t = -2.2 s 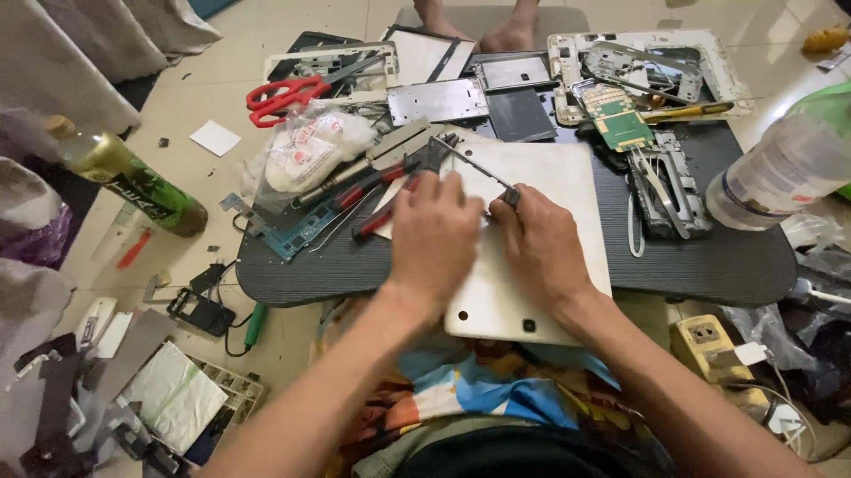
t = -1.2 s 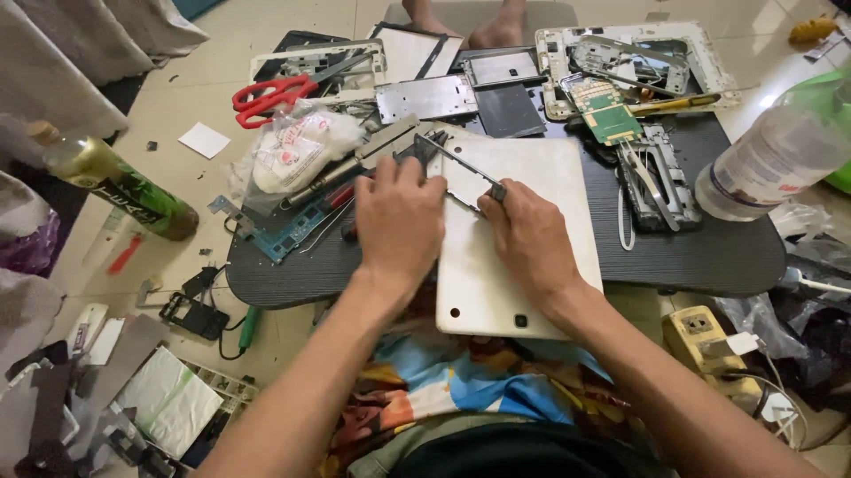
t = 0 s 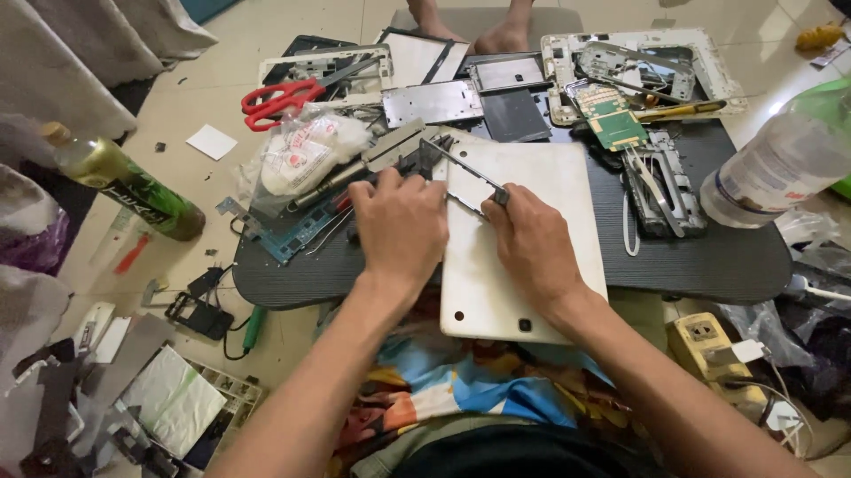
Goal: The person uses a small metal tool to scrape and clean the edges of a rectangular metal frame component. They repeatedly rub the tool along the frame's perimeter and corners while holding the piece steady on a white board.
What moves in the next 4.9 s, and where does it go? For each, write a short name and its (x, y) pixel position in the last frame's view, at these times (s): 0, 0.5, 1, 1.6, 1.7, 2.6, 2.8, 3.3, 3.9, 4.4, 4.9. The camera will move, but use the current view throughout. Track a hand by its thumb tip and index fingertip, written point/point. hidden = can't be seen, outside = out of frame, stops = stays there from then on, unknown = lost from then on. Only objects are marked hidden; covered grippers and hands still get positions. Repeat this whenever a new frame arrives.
small yellowish scraping tool: hidden (442, 187) (447, 185) (452, 188) (462, 196) (447, 182) (462, 196) (457, 189) (456, 194) (453, 201) (455, 188)
left hand: (430, 193)/(440, 196) (437, 196)/(446, 196) (431, 194)/(442, 196) (437, 198)/(450, 195) (443, 210)/(462, 202) (432, 194)/(453, 187) (458, 216)/(464, 214) (437, 205)/(460, 199) (464, 202)/(456, 189) (463, 207)/(459, 197) (469, 214)/(466, 204)

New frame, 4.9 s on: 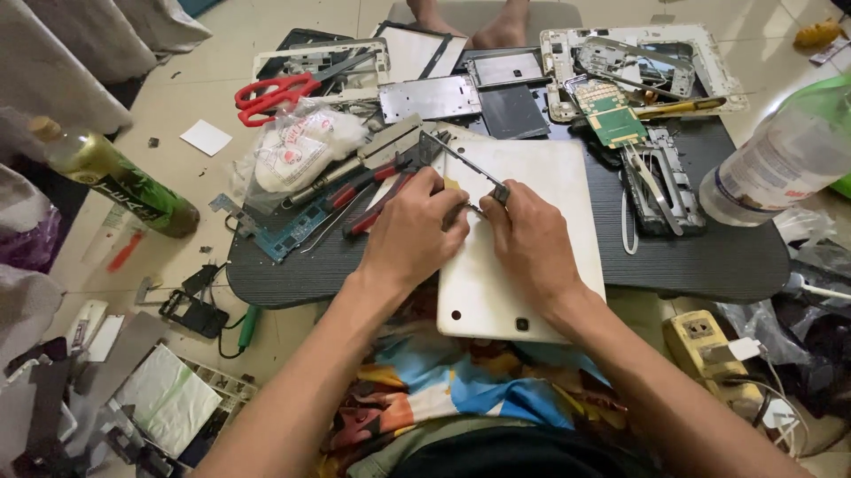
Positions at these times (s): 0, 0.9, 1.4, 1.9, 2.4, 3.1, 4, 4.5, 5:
left hand: (467, 213)/(463, 203) (473, 212)/(465, 209) (467, 207)/(461, 205) (459, 196)/(454, 198) (452, 190)/(450, 185) (453, 200)/(455, 197) stops

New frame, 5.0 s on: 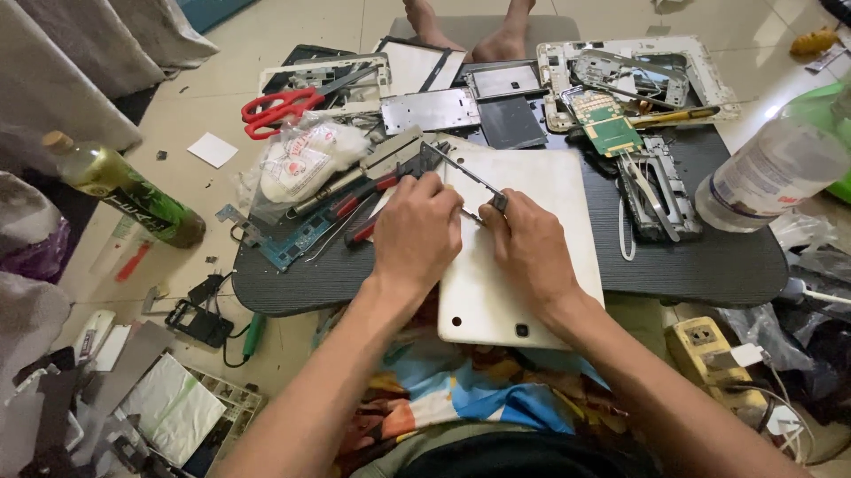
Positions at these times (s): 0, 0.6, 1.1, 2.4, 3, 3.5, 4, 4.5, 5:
left hand: (451, 206)/(458, 206) (462, 217)/(467, 214) (460, 218)/(467, 214) (462, 222)/(468, 218) (449, 211)/(455, 209) (458, 200)/(459, 199) (459, 214)/(462, 213) (463, 220)/(466, 215) (468, 219)/(469, 214)

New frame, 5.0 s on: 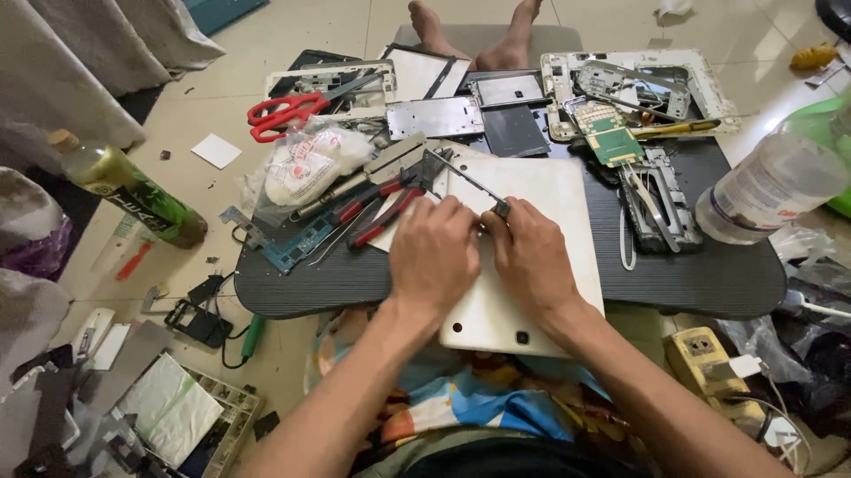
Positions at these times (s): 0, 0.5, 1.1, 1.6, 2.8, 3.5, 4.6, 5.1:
rectangular metal phone frame: (464, 190) (463, 190) (463, 191) (463, 191) (464, 191) (463, 190) (456, 202) (459, 223)
small yellowish scraping tool: hidden hidden (460, 207) (453, 203) (438, 188) hidden (414, 215) hidden
left hand: (470, 228)/(471, 223) (464, 225)/(470, 221) (460, 219)/(463, 215) (455, 216)/(458, 212) (440, 202)/(446, 202) (457, 216)/(465, 213) (402, 189)/(420, 201) (433, 203)/(439, 198)
right hand: (485, 208)/(492, 229) (484, 209)/(493, 230) (486, 208)/(494, 232) (486, 207)/(493, 230) (490, 206)/(493, 230) (486, 206)/(493, 231) (493, 217)/(483, 205) (490, 225)/(503, 209)

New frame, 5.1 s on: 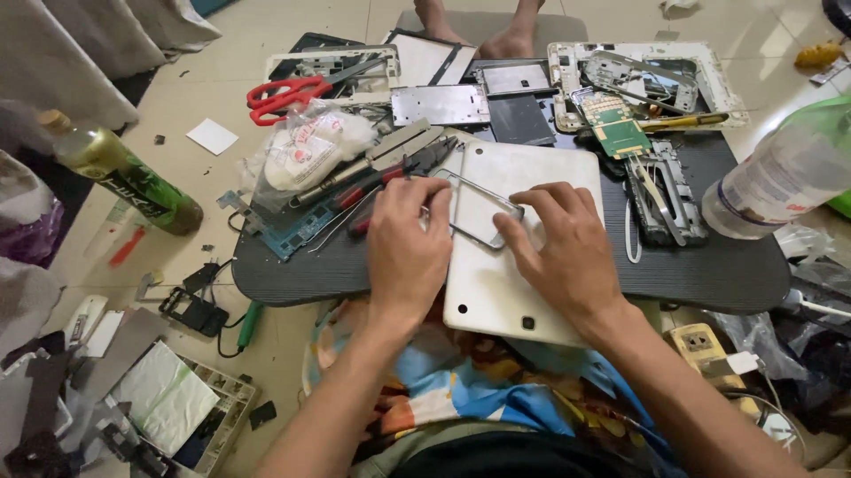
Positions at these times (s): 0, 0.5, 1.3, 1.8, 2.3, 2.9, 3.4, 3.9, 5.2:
rectangular metal phone frame: (468, 211) (471, 220) (471, 225) (470, 226) (477, 230) (475, 228) (461, 222) (461, 221) (474, 230)
left hand: (444, 189)/(449, 184) (461, 191)/(459, 185) (451, 196)/(455, 192) (457, 197)/(460, 193) (469, 216)/(478, 215) (467, 209)/(476, 212) (427, 184)/(438, 181) (426, 186)/(439, 186) (462, 209)/(467, 211)
right hand: (500, 214)/(513, 198) (491, 227)/(513, 214) (499, 221)/(514, 224) (498, 220)/(514, 222) stops

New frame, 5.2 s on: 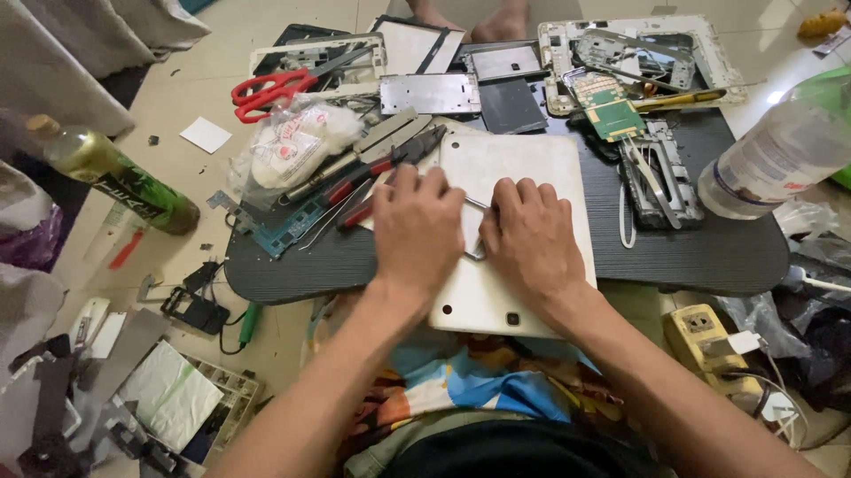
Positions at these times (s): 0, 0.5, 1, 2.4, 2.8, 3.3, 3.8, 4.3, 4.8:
left hand: (449, 201)/(455, 203) (464, 209)/(466, 209) (417, 180)/(428, 176) (485, 212)/(471, 202) (479, 199)/(486, 203) (472, 199)/(475, 201) (489, 220)/(495, 229) (488, 212)/(497, 213) (487, 233)/(495, 227)
right hand: (494, 206)/(501, 207) (488, 207)/(498, 210) (461, 238)/(499, 188) (466, 253)/(499, 203) (465, 252)/(499, 202) (464, 253)/(499, 204) (476, 252)/(500, 203) (483, 255)/(501, 204) (487, 256)/(501, 204)

